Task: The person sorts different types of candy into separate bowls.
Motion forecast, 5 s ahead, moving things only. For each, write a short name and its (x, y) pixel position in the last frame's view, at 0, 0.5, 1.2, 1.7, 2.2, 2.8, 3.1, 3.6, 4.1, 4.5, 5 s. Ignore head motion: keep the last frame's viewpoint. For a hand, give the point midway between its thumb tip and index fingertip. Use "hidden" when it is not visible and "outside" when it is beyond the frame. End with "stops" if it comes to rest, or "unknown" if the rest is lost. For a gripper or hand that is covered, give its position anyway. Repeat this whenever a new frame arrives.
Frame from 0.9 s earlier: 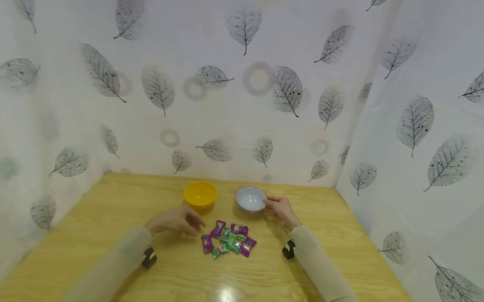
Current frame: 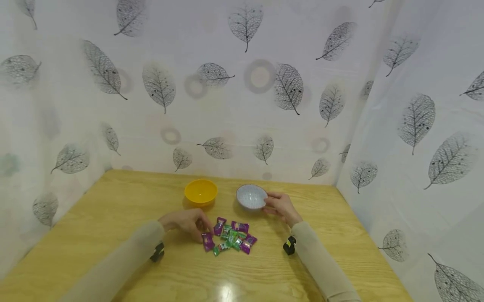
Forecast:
purple wrapped candy: (208, 242) (208, 243) (208, 235) (215, 225) (225, 216) (235, 205) (240, 197) (249, 193) (253, 203) stops
left hand: (207, 238) (204, 242) (206, 235) (211, 226) (222, 219) (232, 208) (238, 201) (246, 196) (245, 195) (240, 203) (225, 220)

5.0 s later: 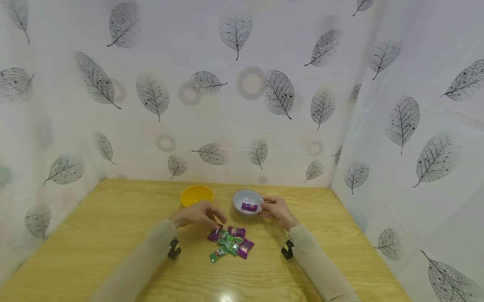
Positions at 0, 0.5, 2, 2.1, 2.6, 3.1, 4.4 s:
purple wrapped candy: (215, 233) (216, 233) (216, 232) (217, 231) (223, 228) (225, 222) (239, 202)
left hand: (221, 225) (216, 232) (212, 233) (213, 233) (219, 230) (221, 223) (237, 205)

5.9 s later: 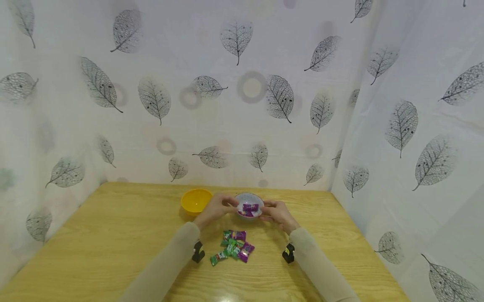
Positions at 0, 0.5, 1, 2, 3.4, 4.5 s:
purple wrapped candy: (238, 236) (238, 236) (238, 236) (239, 237) (237, 237) (244, 215)
left hand: (237, 207) (235, 221) (234, 226) (237, 238) (234, 237) (241, 216)

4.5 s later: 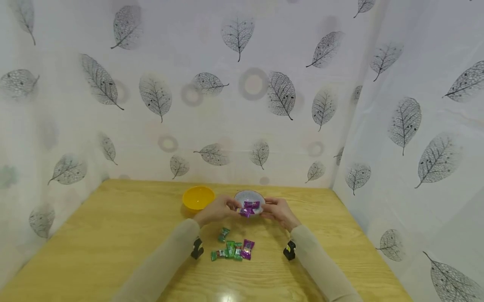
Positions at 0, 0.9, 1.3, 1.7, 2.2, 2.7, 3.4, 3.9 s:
purple wrapped candy: (245, 212) (249, 200) (250, 198) (250, 197) (249, 196) (247, 197) (246, 205) (246, 205)
left hand: (242, 214) (246, 202) (247, 201) (247, 200) (246, 198) (244, 199) (240, 202) (243, 213)

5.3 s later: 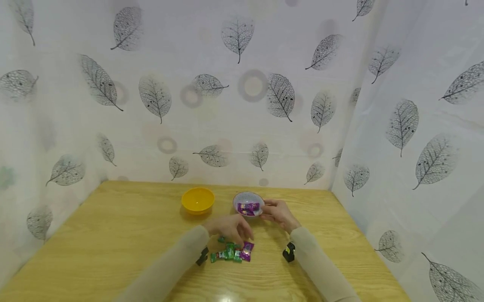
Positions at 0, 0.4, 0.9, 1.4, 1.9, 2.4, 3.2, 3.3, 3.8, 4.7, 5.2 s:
purple wrapped candy: (247, 251) (247, 251) (247, 251) (248, 252) (248, 250) (249, 246) (249, 232) (250, 230) (249, 215) (252, 205) (248, 210)
left hand: (248, 244) (249, 246) (248, 248) (248, 252) (247, 251) (247, 248) (247, 234) (247, 232) (247, 219) (250, 208) (246, 202)

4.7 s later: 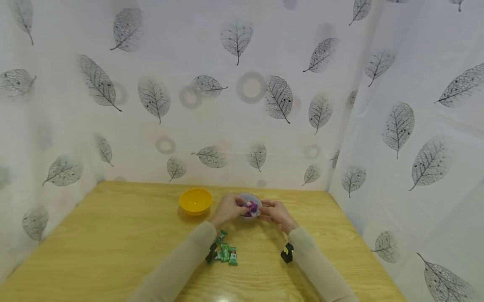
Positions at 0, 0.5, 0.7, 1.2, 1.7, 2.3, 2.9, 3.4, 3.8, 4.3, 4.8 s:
left hand: (248, 209) (244, 203) (240, 201) (222, 200) (199, 196) (180, 193) (182, 197) stops
right hand: (259, 206) (259, 206) (260, 206) (263, 203) (256, 205) (243, 222) (233, 246) (231, 255) stops

